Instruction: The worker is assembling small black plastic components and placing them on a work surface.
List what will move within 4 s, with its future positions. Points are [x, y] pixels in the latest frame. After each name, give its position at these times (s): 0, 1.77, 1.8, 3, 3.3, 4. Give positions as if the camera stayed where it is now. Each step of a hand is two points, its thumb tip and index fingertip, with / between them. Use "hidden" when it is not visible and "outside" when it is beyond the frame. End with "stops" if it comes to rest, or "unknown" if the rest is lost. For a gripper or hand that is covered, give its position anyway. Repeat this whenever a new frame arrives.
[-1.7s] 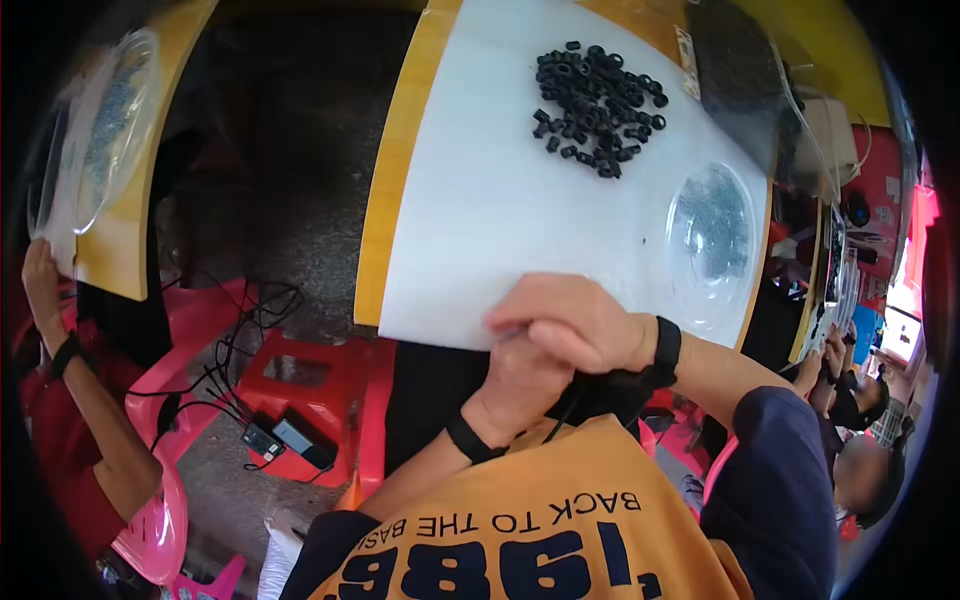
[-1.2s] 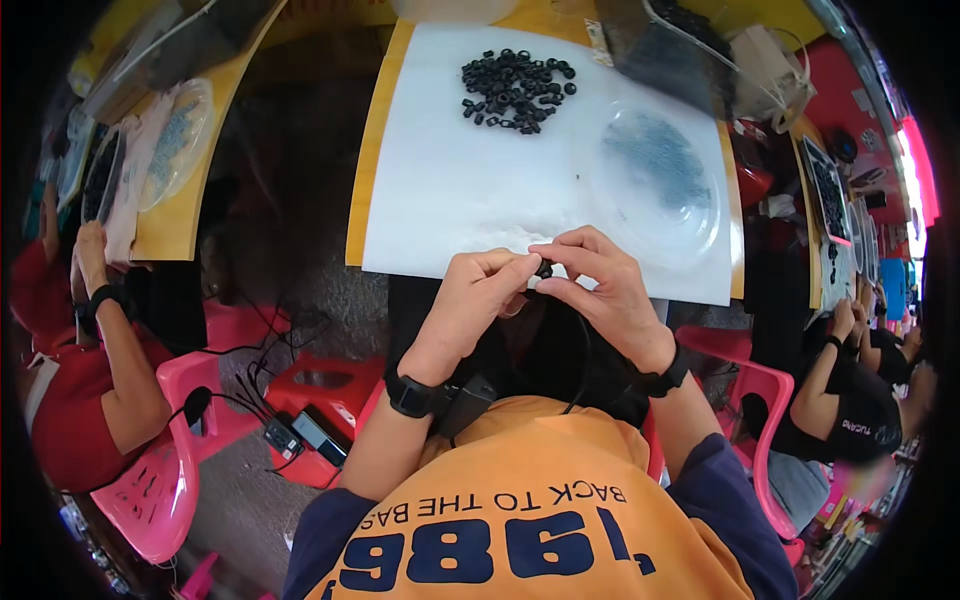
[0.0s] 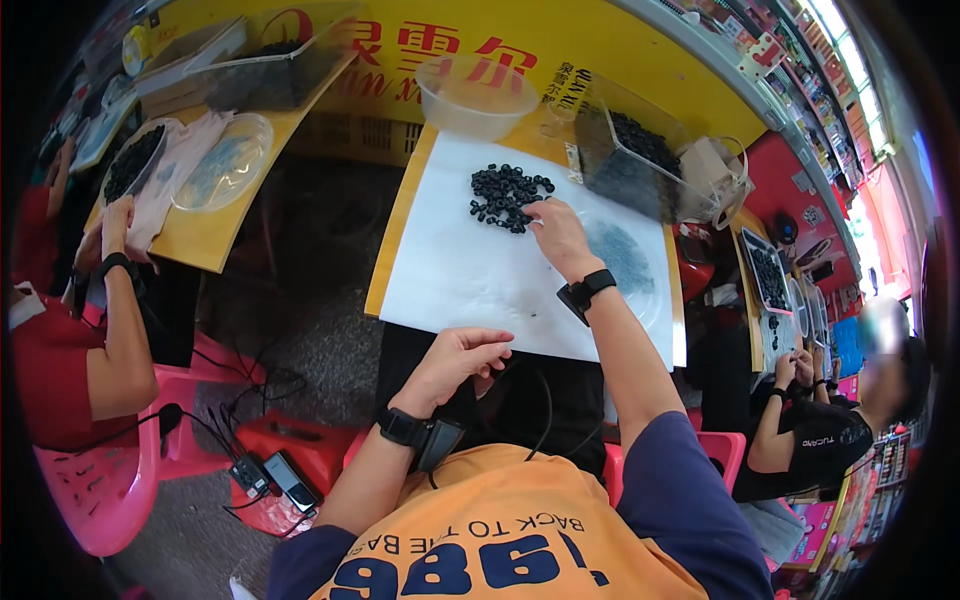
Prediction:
left hand: [502, 347]/[511, 339] [484, 322]/[488, 310] [483, 324]/[486, 312] [490, 329]/[499, 315] [494, 332]/[502, 317] [473, 312]/[481, 298]
right hand: [532, 221]/[529, 213] [506, 327]/[500, 309] [507, 330]/[501, 311] [517, 330]/[515, 322] [518, 333]/[520, 323] [566, 294]/[563, 288]

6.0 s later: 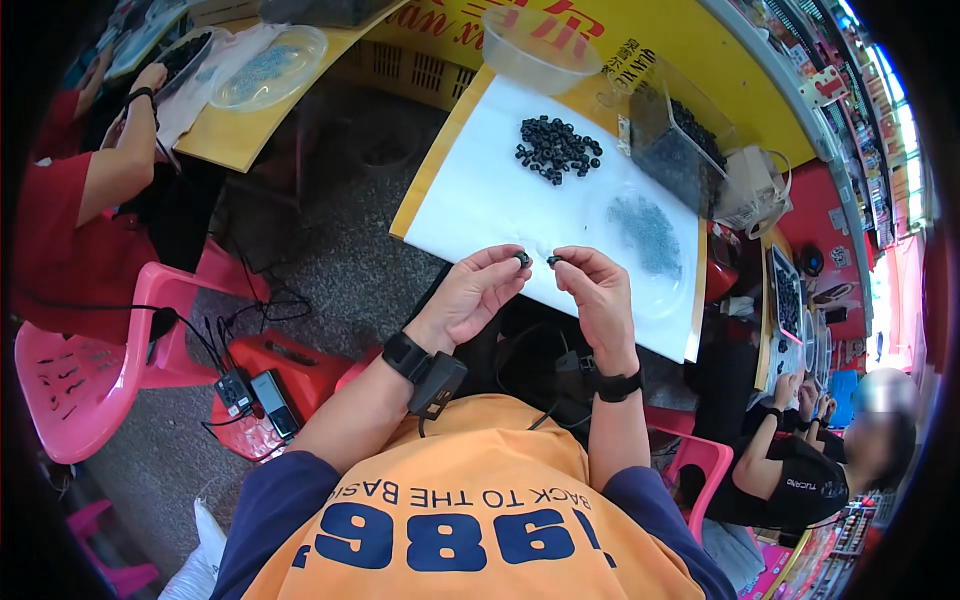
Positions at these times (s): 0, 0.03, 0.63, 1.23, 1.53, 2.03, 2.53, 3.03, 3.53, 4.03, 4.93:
black plastic ring cap: [523, 259] [525, 260] [530, 266] [531, 284] [531, 291] [512, 258] [504, 248] hidden hidden hidden [553, 307]
left hand: [511, 261]/[519, 248] [511, 262]/[520, 249] [519, 268]/[528, 253] [521, 278]/[532, 266] [520, 285]/[528, 286] [506, 258]/[510, 259] [504, 255]/[501, 245] [496, 263]/[494, 249] [491, 272]/[492, 253] [500, 266]/[498, 255] [545, 294]/[541, 312]
right hand: [560, 266]/[555, 254] [558, 266]/[554, 255] [542, 277]/[543, 269] [534, 301]/[536, 273] [531, 307]/[533, 278] [511, 274]/[516, 245] [523, 236]/[525, 215] [462, 203]/[446, 182] [456, 224]/[434, 222] [481, 192]/[462, 191] [538, 320]/[544, 294]

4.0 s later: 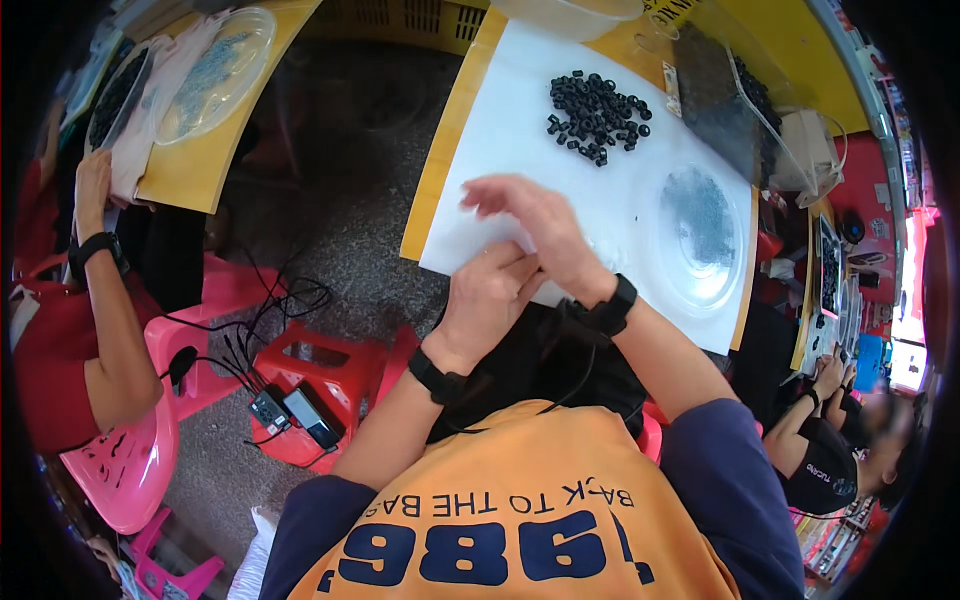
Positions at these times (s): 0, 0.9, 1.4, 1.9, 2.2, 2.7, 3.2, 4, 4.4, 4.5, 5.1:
black plastic ring cap: hidden [601, 339] [573, 321] [578, 318] [578, 319] [573, 320] [579, 313] [580, 317] stops
left hand: [536, 276]/[533, 264] [592, 326]/[586, 344] [562, 319]/[565, 329] [562, 310]/[571, 313] [573, 321]/[573, 323] [567, 314]/[570, 321] [574, 322]/[576, 315] [574, 327]/[580, 312] [564, 315]/[573, 309] [564, 318]/[573, 313] [569, 326]/[577, 319]
right hand: [507, 200]/[482, 196] [583, 355]/[590, 325] [580, 338]/[587, 315] [591, 325]/[586, 314] [584, 326]/[580, 318] [581, 330]/[582, 321] [592, 312]/[568, 336] [599, 314]/[584, 342] [578, 328]/[590, 331] [575, 332]/[590, 328] [584, 335]/[590, 317]

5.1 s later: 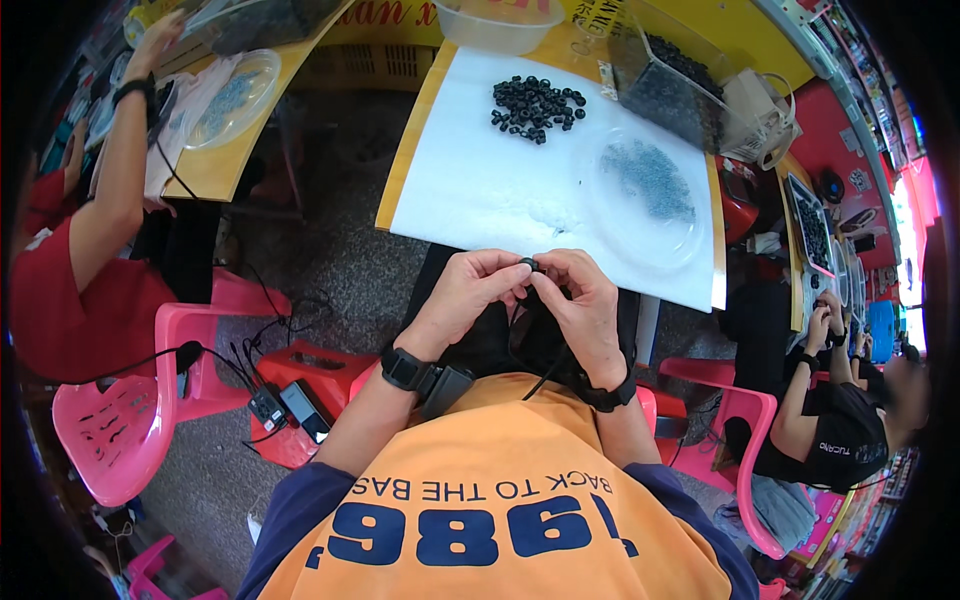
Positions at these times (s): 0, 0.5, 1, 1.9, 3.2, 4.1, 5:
black plastic ring cap: [530, 265] [529, 270] [539, 289] [532, 272] [532, 263] stops
left hand: [522, 270]/[531, 267] [523, 274]/[527, 263] [533, 288]/[539, 286] [529, 277]/[530, 267] [525, 270]/[535, 258] stops
right hand: [539, 278]/[541, 261] [537, 280]/[538, 267] [549, 290]/[546, 281] [545, 268]/[539, 287] [545, 266]/[536, 259] [550, 258]/[544, 284] [542, 277]/[545, 254]

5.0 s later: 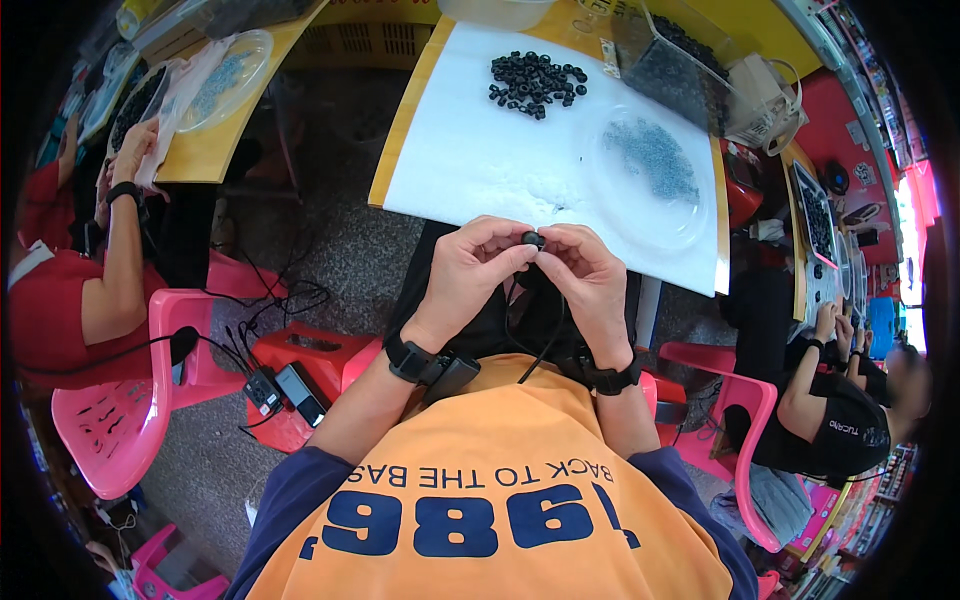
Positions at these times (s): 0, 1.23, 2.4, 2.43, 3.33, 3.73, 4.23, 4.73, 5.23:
black plastic ring cap: [533, 240] [532, 248] [541, 254] [542, 254] [544, 262] [549, 258] [539, 243] stops
left hand: [527, 250]/[531, 234] [524, 254]/[531, 242] [536, 259]/[544, 252] [537, 260]/[544, 251] [536, 270]/[538, 249] [547, 271]/[548, 255] [523, 235]/[534, 245] [529, 237]/[532, 265] [536, 239]/[543, 259]
right hand: [541, 255]/[544, 231] [536, 260]/[545, 244] [554, 263]/[556, 253] [556, 261]/[557, 252] [563, 240]/[553, 275] [569, 241]/[561, 273] [578, 234]/[568, 261] [535, 254]/[550, 259] [551, 244]/[553, 269]

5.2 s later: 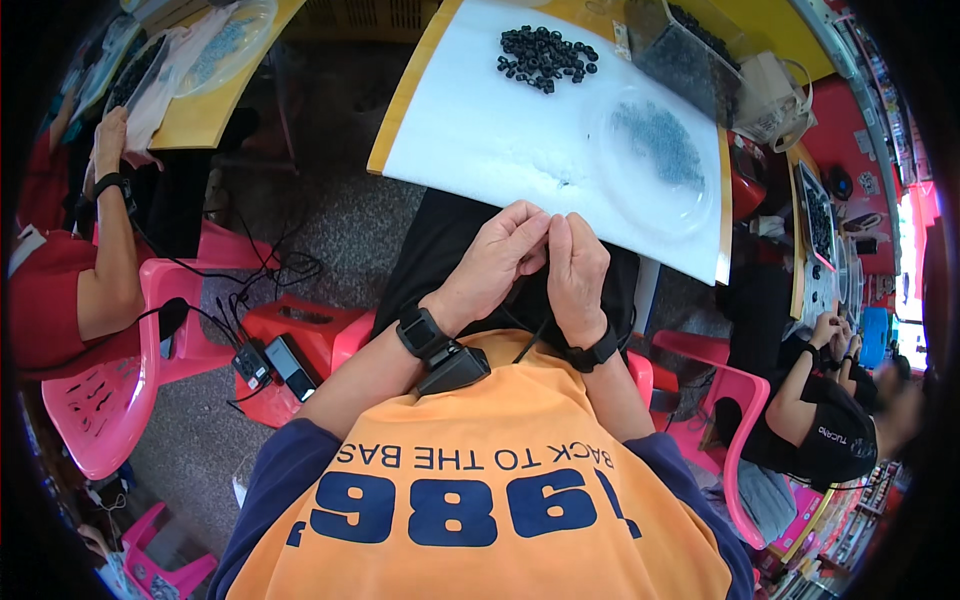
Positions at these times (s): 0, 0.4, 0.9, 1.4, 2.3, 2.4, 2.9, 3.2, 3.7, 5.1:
black plastic ring cap: [543, 223] [542, 222] [539, 221] [541, 218] [545, 231] [546, 234] [550, 249] [546, 244] hidden hidden
left hand: [541, 212]/[547, 233] [545, 214]/[548, 227] [529, 204]/[533, 227] [530, 205]/[536, 222] [532, 210]/[535, 238] [533, 212]/[536, 239] [542, 231]/[542, 261] [539, 223]/[539, 254] [495, 181]/[530, 220] [506, 195]/[519, 213]
right hand: [556, 218]/[556, 244] [562, 211]/[541, 244] [544, 234]/[550, 217] [555, 227]/[552, 231] [549, 246]/[545, 213] [548, 251]/[542, 213] [545, 262]/[540, 228] [545, 258]/[539, 224] [676, 86]/[666, 65] [556, 85]/[559, 75]

